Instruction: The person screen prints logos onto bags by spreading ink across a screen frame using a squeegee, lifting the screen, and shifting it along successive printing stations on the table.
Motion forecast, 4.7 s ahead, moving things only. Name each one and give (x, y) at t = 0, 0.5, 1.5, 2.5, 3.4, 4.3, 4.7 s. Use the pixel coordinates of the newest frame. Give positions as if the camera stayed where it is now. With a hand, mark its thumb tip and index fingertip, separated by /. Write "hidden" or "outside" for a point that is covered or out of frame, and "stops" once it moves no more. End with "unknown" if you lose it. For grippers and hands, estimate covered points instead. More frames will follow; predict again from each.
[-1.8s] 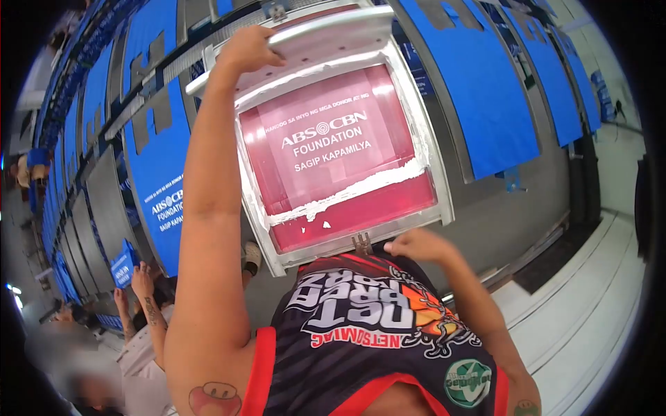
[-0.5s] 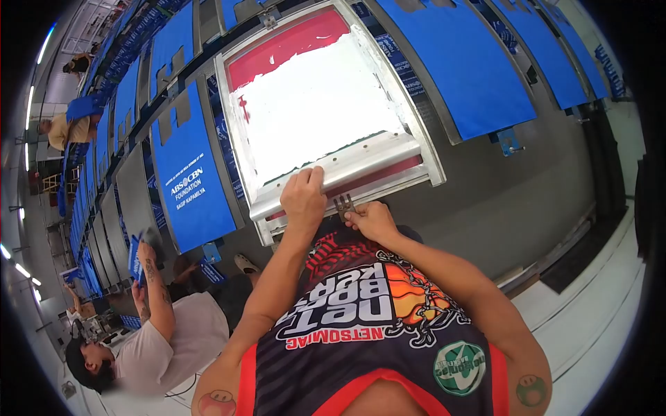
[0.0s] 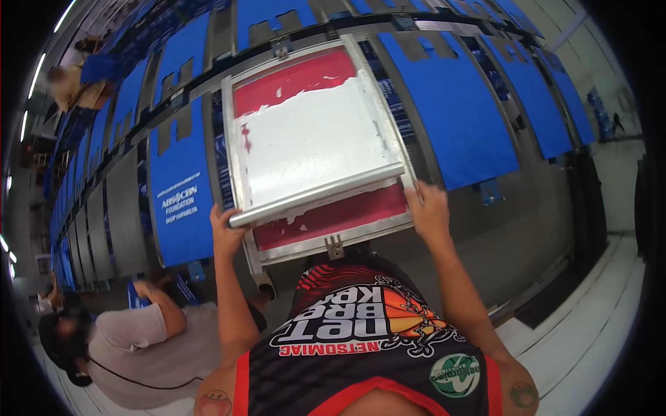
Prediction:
aluminum screen printing frame with red mesh: (312, 149) (367, 134) (456, 119) (451, 117) stops
long metal squeegee: (318, 196) (360, 180) (472, 139) (476, 112) (478, 148) (448, 68) (452, 50)
left hand: (249, 224)/(237, 213) (284, 210)/(273, 190) (435, 154)/(419, 147) (427, 113)/(431, 105) (431, 157)/(435, 148) (412, 74)/(407, 67) (446, 57)/(442, 46)
right hand: (407, 190)/(417, 186) (465, 167)/(457, 165) (527, 137)/(517, 138) (515, 114)/(507, 105) (510, 133)/(507, 132) (487, 75)/(482, 65) (507, 191)/(506, 198)

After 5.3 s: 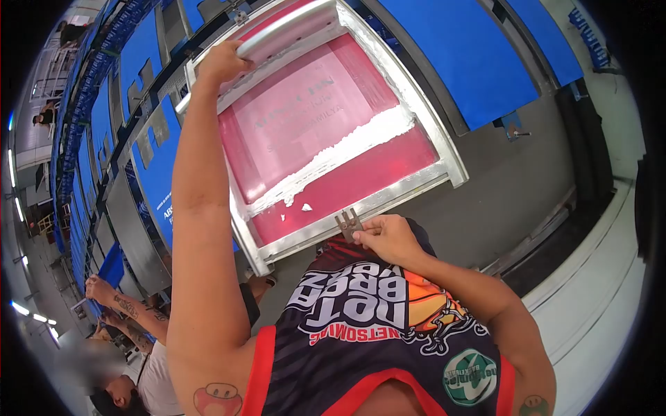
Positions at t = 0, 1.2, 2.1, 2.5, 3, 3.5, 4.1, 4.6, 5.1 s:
aluminum screen printing frame with red mesh: (310, 123) (302, 110) (456, 41) (455, 40) (457, 45) (459, 37) stops
long metal squeegee: (260, 44) (317, 162) (485, 63) (489, 64) (491, 70) (489, 36) (515, 77) (448, 7) (466, 26)
left hand: (250, 64)/(248, 51) (244, 218)/(232, 205) (436, 85)/(418, 73) (447, 89)/(430, 78) (451, 94)/(430, 80) (435, 45)/(438, 36) (466, 98)/(469, 82) (396, 18)/(392, 13) (416, 43)/(416, 34)
right hand: (357, 236)/(358, 236) (432, 115)/(443, 114) (550, 68)/(545, 84) (540, 62)/(535, 75) (542, 65)/(535, 70) (529, 35)/(520, 29) (548, 68)/(537, 58) (492, 1)/outside (508, 22)/(502, 19)

